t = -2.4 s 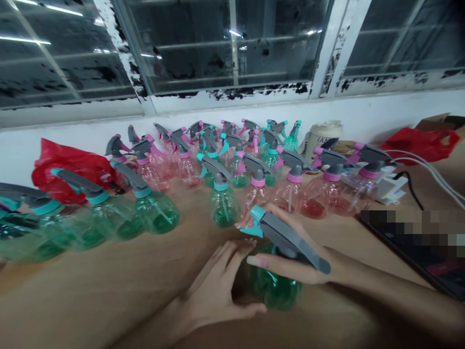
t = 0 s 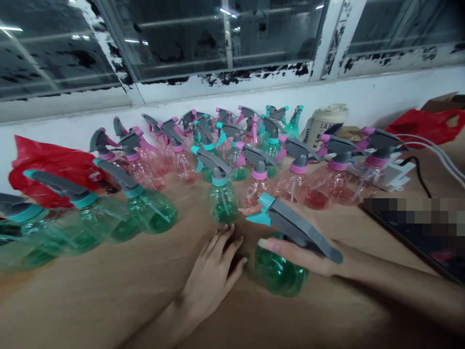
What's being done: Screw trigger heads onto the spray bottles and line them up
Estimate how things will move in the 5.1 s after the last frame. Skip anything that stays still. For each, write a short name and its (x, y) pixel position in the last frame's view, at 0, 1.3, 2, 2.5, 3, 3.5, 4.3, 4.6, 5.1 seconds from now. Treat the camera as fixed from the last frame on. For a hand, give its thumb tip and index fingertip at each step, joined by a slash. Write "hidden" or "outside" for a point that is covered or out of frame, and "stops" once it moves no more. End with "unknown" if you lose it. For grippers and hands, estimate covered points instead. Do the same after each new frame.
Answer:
right hand: (264, 246)/(251, 224) (260, 239)/(258, 232) (262, 238)/(255, 230) (262, 236)/(251, 229) (259, 240)/(253, 229) (260, 240)/(251, 224) (260, 238)/(261, 238) (261, 239)/(261, 237) (261, 237)/(254, 220)

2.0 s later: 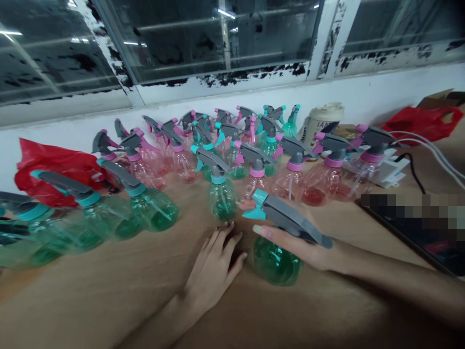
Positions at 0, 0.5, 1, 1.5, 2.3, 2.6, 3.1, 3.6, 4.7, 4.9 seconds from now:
green spray bottle with teal and grey trigger: (279, 245) (279, 244) (281, 244) (280, 246) (282, 244) (281, 245) (280, 243) (281, 243) (278, 250) (253, 251)
left hand: (241, 253)/(242, 236) (242, 253)/(242, 237) (240, 253)/(241, 234) (240, 252)/(241, 233) (240, 252)/(241, 234) (240, 253)/(240, 233) (240, 252)/(240, 233) (240, 253)/(241, 233) (255, 283)/(249, 235) (248, 284)/(233, 237)
right hand: (258, 231)/(252, 225) (258, 229)/(248, 223) (256, 233)/(250, 223) (257, 233)/(248, 219) (257, 231)/(257, 231) (257, 232)/(257, 230) (258, 231)/(252, 214) (261, 226)/(259, 228) (257, 238)/(255, 227) (228, 249)/(230, 231)

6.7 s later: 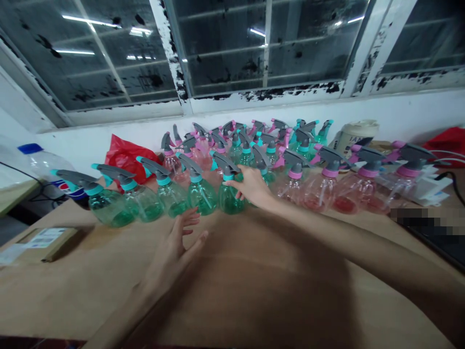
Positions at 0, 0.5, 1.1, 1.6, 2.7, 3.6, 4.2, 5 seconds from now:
green spray bottle with teal and grey trigger: (265, 175) (265, 175) (265, 175) (265, 175) (294, 219) (352, 218) (324, 203) (317, 206)
left hand: (203, 232)/(197, 210) (212, 238)/(209, 218) (235, 228)/(234, 212) (264, 187)/(241, 175) (294, 243)/(269, 227) (295, 237)/(292, 226) (276, 233)/(275, 217) (279, 235)/(276, 219)
right hand: (224, 183)/(228, 175) (225, 183)/(227, 169) (276, 192)/(273, 187) (286, 199)/(275, 190) (314, 235)/(301, 193) (327, 207)/(320, 198) (306, 193)/(300, 192) (306, 198)/(296, 196)

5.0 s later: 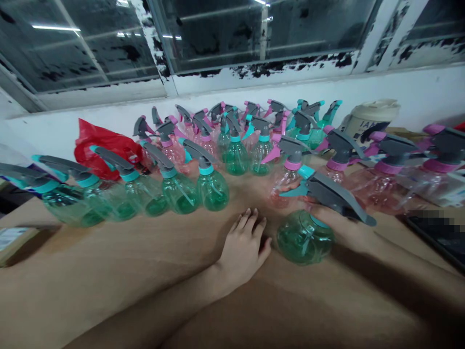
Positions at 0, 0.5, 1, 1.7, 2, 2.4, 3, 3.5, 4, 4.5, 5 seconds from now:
right hand: (297, 206)/(285, 201) (297, 204)/(286, 190) (297, 204)/(295, 203) (297, 205)/(287, 189) (296, 206)/(287, 196) (303, 202)/(304, 210) (297, 210)/(286, 187) (299, 203)/(290, 193) (298, 202)/(291, 200) (297, 202)/(295, 182) (296, 197)/(291, 192)

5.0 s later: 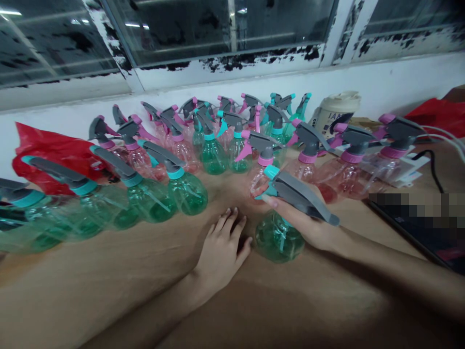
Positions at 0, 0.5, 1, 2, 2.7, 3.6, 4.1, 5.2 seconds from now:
green spray bottle with teal and grey trigger: (283, 224) (283, 224) (283, 225) (287, 231) (245, 248) (226, 186) (222, 182) (220, 177)
left hand: (248, 238)/(246, 219) (248, 239)/(246, 218) (248, 239)/(246, 219) (279, 283)/(258, 220) (249, 290)/(229, 236) (224, 256)/(219, 234) (224, 257)/(220, 234) (224, 246)/(225, 228)
right hand: (265, 199)/(260, 193) (265, 204)/(265, 196) (265, 206)/(258, 188) (266, 209)/(260, 201) (243, 275)/(254, 232) (221, 183)/(233, 170) (218, 179)/(227, 165) (276, 173)/(282, 163)

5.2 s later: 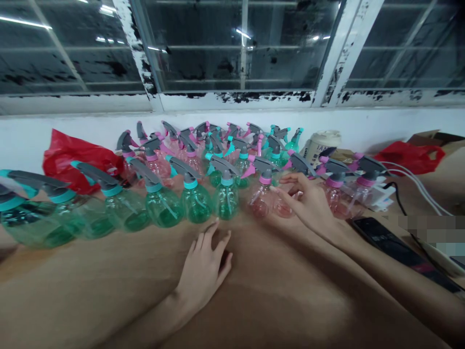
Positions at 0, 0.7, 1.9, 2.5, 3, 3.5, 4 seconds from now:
pink spray bottle with pink and grey trigger: (263, 191) (263, 189) (305, 268) (335, 253) (304, 221) (290, 216) (289, 219)
left hand: (228, 252)/(229, 235) (239, 220)/(246, 207) (301, 300)/(288, 252) (274, 265)/(272, 233) (254, 245)/(261, 235) (255, 249)/(261, 238) (254, 251)/(258, 233)
right hand: (276, 190)/(280, 182) (257, 191)/(267, 176) (300, 254)/(291, 229) (332, 231)/(328, 229) (290, 196)/(288, 197) (279, 199)/(277, 196) (276, 207)/(277, 205)

